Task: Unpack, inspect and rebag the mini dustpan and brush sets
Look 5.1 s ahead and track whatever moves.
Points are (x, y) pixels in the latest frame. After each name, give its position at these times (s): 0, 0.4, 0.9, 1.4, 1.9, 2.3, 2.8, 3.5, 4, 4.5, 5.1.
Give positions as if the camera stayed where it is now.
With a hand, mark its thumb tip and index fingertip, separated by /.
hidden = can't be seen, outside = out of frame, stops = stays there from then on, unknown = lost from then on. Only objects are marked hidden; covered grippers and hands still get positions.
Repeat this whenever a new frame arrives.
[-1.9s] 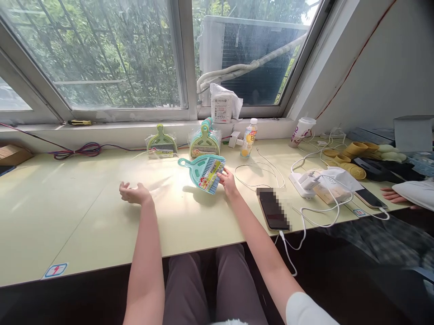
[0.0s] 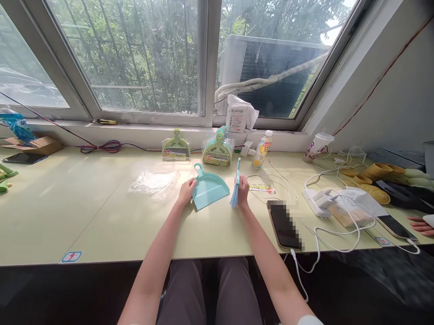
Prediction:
teal mini dustpan: (209, 189) (196, 193) (196, 192) (199, 194) (221, 193) (220, 195) (220, 196) (221, 190) (201, 178) stops
teal brush with blue bristles: (223, 195) (231, 193) (229, 196) (232, 199) (222, 195) (221, 196) (222, 197) (220, 193) (202, 180) stops
colorful label card: (262, 189) (262, 189) (262, 189) (262, 189) (262, 189) (262, 189) (262, 189) (262, 189) (262, 189) (257, 184) (251, 179)
left hand: (197, 181)/(200, 180) (186, 183)/(187, 183) (186, 181)/(184, 186) (186, 183)/(184, 189) (206, 195)/(206, 198) (201, 192)/(207, 193) (201, 194)/(206, 196) (216, 190)/(218, 186) (197, 181)/(196, 178) (197, 185)/(196, 179) (198, 185)/(197, 179)

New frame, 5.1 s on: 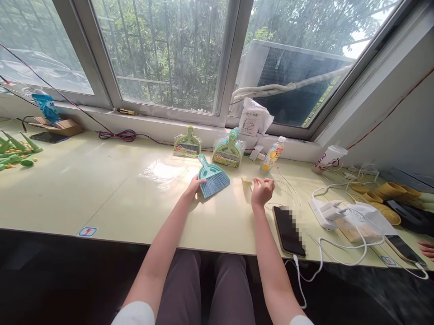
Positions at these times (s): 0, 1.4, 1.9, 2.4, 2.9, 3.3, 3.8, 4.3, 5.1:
teal mini dustpan: (212, 178) (223, 181) (219, 176) (220, 176) (220, 177) (221, 178) (217, 186) (217, 186) (216, 180)
teal brush with blue bristles: (213, 180) (223, 182) (220, 178) (221, 177) (220, 178) (221, 179) (217, 186) (217, 186) (217, 181)
colorful label card: (260, 181) (226, 192) (222, 185) (223, 185) (224, 183) (226, 184) (223, 188) (223, 188) (222, 185)
clear plastic bag: (164, 172) (164, 172) (164, 172) (164, 172) (165, 172) (181, 176) (183, 176) (183, 176) (205, 165)
left hand: (208, 181)/(207, 175) (221, 190)/(219, 181) (216, 183)/(213, 177) (216, 182)/(214, 176) (187, 174)/(188, 165) (193, 182)/(197, 184) (191, 182)/(196, 179) (188, 180)/(195, 178) (195, 168)/(187, 165)
right hand: (257, 179)/(255, 181) (232, 182)/(233, 184) (232, 179)/(236, 177) (224, 186)/(226, 181) (225, 186)/(227, 182) (227, 185)/(229, 182) (225, 190)/(226, 186) (224, 191)/(224, 186) (224, 187)/(225, 183)

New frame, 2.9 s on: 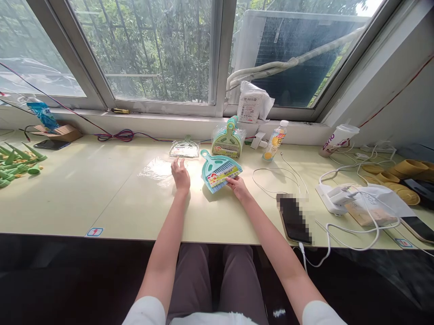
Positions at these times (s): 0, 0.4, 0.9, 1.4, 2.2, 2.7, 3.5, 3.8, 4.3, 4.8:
teal mini dustpan: (219, 170) (220, 171) (217, 179) (217, 179) (215, 173) (224, 168) stops
teal brush with blue bristles: (220, 171) (221, 172) (218, 179) (217, 179) (216, 174) (224, 169) stops
clear plastic bag: (163, 170) (180, 172) (182, 172) (182, 172) (202, 159) (219, 160) (222, 166) stops
left hand: (186, 169)/(186, 160) (192, 177)/(197, 178) (191, 177)/(196, 173) (187, 176)/(195, 173) (192, 163)/(186, 160) (210, 172)/(211, 164) (218, 178)/(217, 170) (217, 175)/(217, 170) (218, 178)/(217, 171) (218, 178)/(221, 173)

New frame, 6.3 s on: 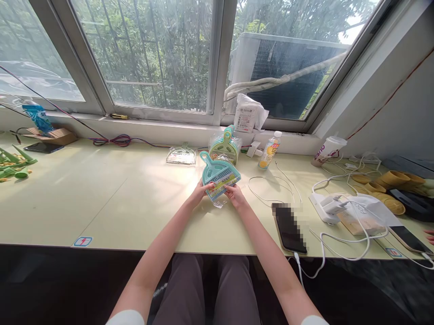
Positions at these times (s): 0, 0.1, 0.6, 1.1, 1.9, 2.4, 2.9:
clear plastic bag: (220, 183) (220, 184) (224, 178) (222, 179) (216, 179) (220, 180) (222, 173)
left hand: (215, 184)/(215, 177) (215, 184)/(215, 176) (218, 182)/(219, 179) (215, 183)/(216, 179) (207, 186)/(208, 184) (213, 187)/(210, 178) (207, 181)/(207, 176)
right hand: (223, 185)/(225, 181) (223, 185)/(225, 181) (227, 182)/(230, 177) (228, 181)/(227, 180) (231, 180)/(230, 183) (234, 184)/(234, 176) (236, 181)/(238, 176)

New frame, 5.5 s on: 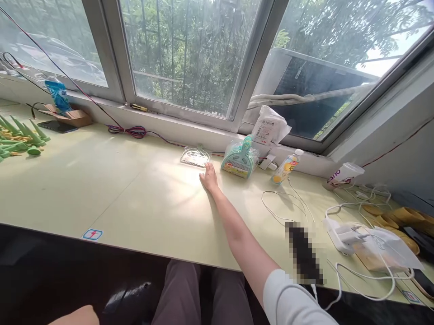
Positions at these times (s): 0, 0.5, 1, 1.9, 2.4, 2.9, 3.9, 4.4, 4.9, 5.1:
green mini dustpan: (196, 157) (194, 159) (209, 199) (225, 189) (230, 188) (229, 193) (226, 191) (238, 206) (217, 198) (214, 199)
green brush with gray bristles: (196, 158) (194, 160) (209, 199) (225, 189) (231, 189) (231, 194) (226, 194) (232, 205) (253, 202) (249, 212)
colorful label card: (195, 162) (193, 164) (210, 209) (235, 202) (243, 202) (247, 207) (299, 215) stops
clear plastic bag: (195, 159) (194, 161) (209, 203) (226, 195) (229, 192) (210, 189) (179, 173) stops
right hand: (202, 174)/(204, 164) (205, 172)/(202, 171) (230, 202)/(226, 192) (240, 198)/(238, 194) (239, 196)/(242, 191) (240, 197)/(244, 192) (276, 197)/(261, 193) (242, 194)/(238, 197) (265, 194)/(258, 196) (249, 196)/(249, 201)

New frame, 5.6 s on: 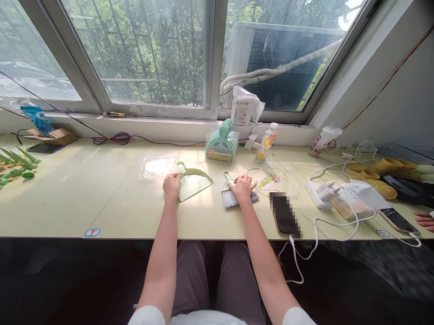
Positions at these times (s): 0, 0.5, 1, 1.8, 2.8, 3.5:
green mini dustpan: (194, 183) (202, 190) (209, 194) (211, 203) (216, 192) (201, 174)
green brush with gray bristles: (234, 191) (233, 193) (217, 195) (211, 203) (216, 193) (202, 176)
colorful label card: (269, 181) (269, 181) (269, 181) (269, 181) (269, 181) (253, 180)
left hand: (179, 176)/(179, 177) (190, 181)/(191, 184) (205, 180)/(203, 179) unknown
right hand: (230, 184)/(234, 183) (231, 185)/(232, 186) (218, 182)/(220, 182) (214, 188)/(213, 190) (224, 178)/(223, 176) (243, 182)/(242, 178)

